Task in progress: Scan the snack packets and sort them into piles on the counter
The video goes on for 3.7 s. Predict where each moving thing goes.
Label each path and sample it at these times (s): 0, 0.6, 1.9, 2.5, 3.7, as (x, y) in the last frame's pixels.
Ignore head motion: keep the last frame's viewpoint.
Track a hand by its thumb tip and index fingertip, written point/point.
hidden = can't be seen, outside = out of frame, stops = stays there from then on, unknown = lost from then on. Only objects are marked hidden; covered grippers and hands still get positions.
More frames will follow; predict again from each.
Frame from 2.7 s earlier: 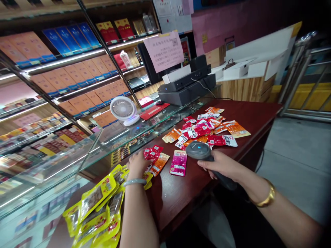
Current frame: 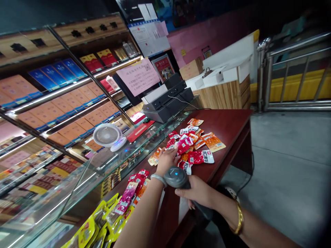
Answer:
gray handheld barcode scanner: (182, 183) (185, 186) (188, 188) (191, 182) (189, 185)
red snack packet: (172, 147) (155, 184) (134, 196) (134, 196) hidden
red snack packet: hidden (167, 162) (167, 162) (169, 159) (141, 191)
left hand: (178, 156)/(178, 149) (148, 198)/(156, 183) (168, 171)/(165, 163) (171, 164)/(165, 155) (140, 187)/(135, 181)
right hand: (174, 193)/(181, 195) (176, 196)/(186, 202) (181, 199)/(187, 199) (185, 192)/(191, 192) (181, 196)/(189, 198)

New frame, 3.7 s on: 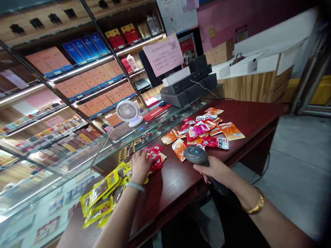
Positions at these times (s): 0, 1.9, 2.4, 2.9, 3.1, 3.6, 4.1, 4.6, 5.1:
gray handheld barcode scanner: (201, 161) (205, 158) (204, 158) (207, 157) (202, 160) (197, 165) (201, 162) (212, 155) (204, 162)
orange snack packet: (180, 149) (144, 160) (142, 162) (142, 162) (142, 162) (142, 162) hidden hidden hidden
red snack packet: hidden (181, 146) (181, 146) (176, 143) (172, 146) (163, 154) (144, 158) stops
red snack packet: hidden hidden hidden (192, 150) (192, 150) (192, 150) (192, 150) (192, 150) (181, 146)
left hand: (154, 157)/(150, 151) (141, 162)/(136, 162) (174, 145)/(169, 144) (175, 142)/(166, 139) (171, 144)/(164, 142) (162, 152)/(155, 149) (148, 153)/(140, 149) (194, 151)/(188, 145) (179, 143)/(178, 150)
right hand: (193, 167)/(199, 171) (196, 165)/(201, 167) (196, 163)/(201, 166) (199, 162)/(202, 164) (195, 166)/(199, 169) (189, 174)/(192, 173) (194, 169)/(199, 171) (203, 159)/(208, 164) (197, 168)/(202, 169)

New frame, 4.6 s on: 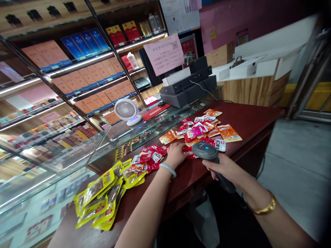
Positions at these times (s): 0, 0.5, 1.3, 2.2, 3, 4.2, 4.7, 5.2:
gray handheld barcode scanner: (209, 156) (202, 163) (194, 167) (182, 161) (176, 161) (184, 164) (186, 160) (179, 167)
red snack packet: (189, 151) (179, 146) (147, 154) (144, 158) (144, 158) hidden hidden hidden
orange snack packet: (167, 138) (167, 138) (167, 138) (171, 136) (160, 146) (156, 169) stops
orange snack packet: hidden hidden hidden hidden (167, 135) (169, 134) (163, 134) (155, 150)
left hand: (192, 152)/(186, 145) (177, 143)/(175, 150) (143, 152)/(142, 152) (174, 138)/(170, 134) (161, 143)/(159, 142) (170, 137)/(166, 135) (163, 134)/(163, 136) (159, 149)/(158, 153)
right hand: (201, 161)/(205, 165) (194, 169)/(199, 171) (187, 176)/(192, 174) (176, 169)/(180, 169) (168, 168)/(175, 169) (177, 171)/(182, 170) (179, 167)/(185, 167) (171, 177)/(178, 177)

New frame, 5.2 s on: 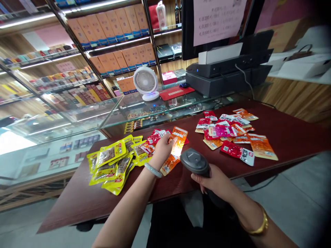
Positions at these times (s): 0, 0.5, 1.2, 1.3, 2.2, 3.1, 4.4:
gray handheld barcode scanner: (199, 167) (221, 175) (233, 176) (232, 175) (231, 180) stops
orange snack packet: (177, 141) (179, 150) (185, 152) stops
orange snack packet: (213, 143) (213, 143) (209, 148) (210, 149) (208, 148) (172, 149) (191, 152)
red snack packet: (237, 152) (237, 152) (237, 152) (237, 152) (237, 152) (237, 152) (210, 148)
left hand: (176, 138)/(174, 142) (176, 146)/(172, 139) (207, 163)/(207, 156) (201, 154)/(199, 150) (209, 151)/(202, 142) (167, 145)/(161, 143) (197, 146)/(199, 142)
right hand: (189, 175)/(194, 175) (211, 181)/(213, 181) (224, 181)/(223, 179) (222, 181)/(224, 179) (222, 187)/(223, 184) (220, 186)/(221, 185) (222, 187)/(224, 186)

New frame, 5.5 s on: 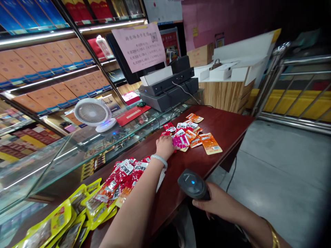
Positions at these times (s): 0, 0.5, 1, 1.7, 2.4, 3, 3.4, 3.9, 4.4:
gray handheld barcode scanner: (198, 190) (192, 183) (180, 188) (178, 184) (176, 184) (179, 176) (174, 178) (175, 181) (175, 181)
magenta snack packet: (180, 142) (171, 149) (154, 160) (154, 164) (155, 167) stops
red snack packet: hidden (162, 139) (162, 139) (162, 139) (159, 142) (151, 163) (147, 166) (132, 171) (129, 172)
left hand: (178, 146)/(174, 140) (163, 148)/(163, 151) (143, 159)/(145, 161) (160, 139)/(156, 141) (159, 144)/(154, 141) (148, 162)/(148, 160) (145, 164)/(146, 162) (132, 165)/(132, 161) (171, 143)/(164, 142)
right hand: (192, 204)/(194, 198) (185, 195)/(188, 192) (171, 202)/(176, 197) (172, 197)/(174, 193) (170, 198)/(173, 192) (169, 186)/(175, 183) (164, 189)/(171, 187) (166, 190)/(170, 188) (167, 193)/(169, 188)

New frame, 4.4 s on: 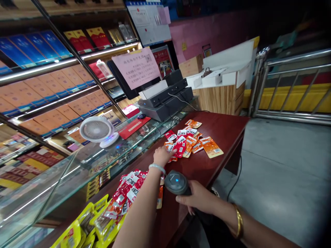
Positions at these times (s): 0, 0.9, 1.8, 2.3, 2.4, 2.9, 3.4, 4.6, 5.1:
gray handheld barcode scanner: (181, 188) (184, 182) (183, 185) (182, 185) (182, 184) (181, 184) (182, 185) (182, 183) (199, 174)
red snack packet: (173, 148) (157, 167) (149, 172) (148, 163) stops
orange snack packet: (167, 149) (167, 149) (167, 149) (167, 149) (167, 149) (170, 151) (169, 148) (145, 174) (145, 172)
left hand: (174, 151)/(167, 150) (156, 167)/(149, 163) (152, 166)/(146, 159) (168, 152)/(162, 153) (168, 153)/(162, 154) (168, 157)/(166, 150) (169, 153)/(163, 151) (142, 171)/(140, 165) (180, 152)/(175, 146)
right hand: (175, 201)/(176, 196) (176, 189)/(184, 194) (175, 193)/(181, 195) (176, 194)/(179, 193) (176, 194)/(179, 193) (175, 195)/(180, 194) (175, 194)/(180, 193) (174, 194)/(179, 193) (189, 182)/(195, 181)

